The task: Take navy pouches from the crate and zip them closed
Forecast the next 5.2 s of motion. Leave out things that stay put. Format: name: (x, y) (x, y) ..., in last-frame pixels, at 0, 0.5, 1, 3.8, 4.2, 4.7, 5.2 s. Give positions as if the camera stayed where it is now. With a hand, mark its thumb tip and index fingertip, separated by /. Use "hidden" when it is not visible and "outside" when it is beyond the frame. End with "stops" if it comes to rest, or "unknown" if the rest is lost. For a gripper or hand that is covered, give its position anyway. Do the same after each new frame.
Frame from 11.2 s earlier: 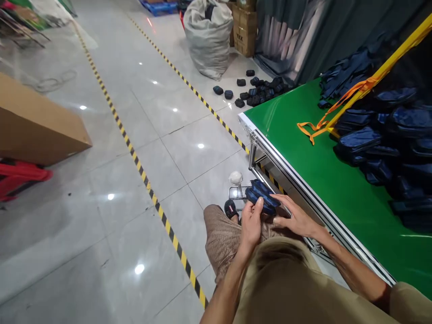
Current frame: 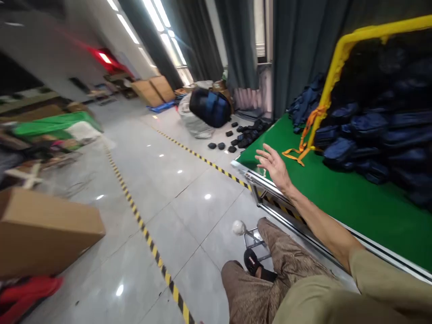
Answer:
navy zip pouch: (340, 150) (315, 168) (299, 179) (234, 233) (238, 222) (236, 231) (236, 225)

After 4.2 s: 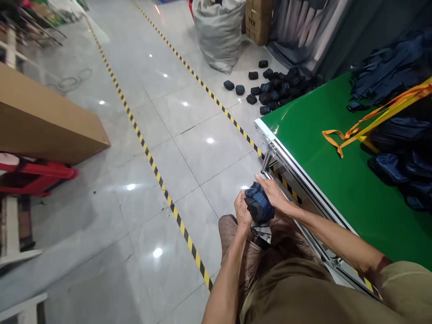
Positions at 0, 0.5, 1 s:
left hand: (249, 190)/(250, 199) (244, 197)/(245, 207) (244, 186)/(246, 196)
right hand: (256, 176)/(266, 190) (249, 182)/(261, 194) (245, 180)/(251, 192)

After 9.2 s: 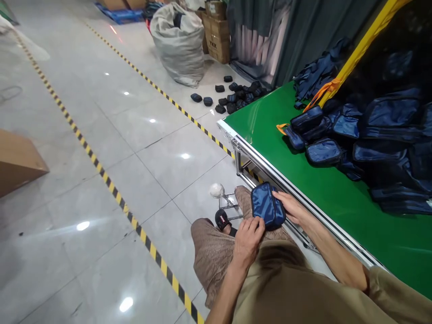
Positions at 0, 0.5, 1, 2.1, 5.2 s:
navy zip pouch: (268, 206) (254, 212) (252, 213) (203, 197) (221, 197)
left hand: (259, 229)/(266, 220) (246, 206)/(252, 215) (255, 212)/(254, 223) (180, 203)/(189, 204) (215, 192)/(218, 202)
right hand: (271, 190)/(266, 196) (262, 219)/(253, 207) (258, 208)/(256, 210) (191, 192)/(211, 195) (229, 195)/(231, 198)

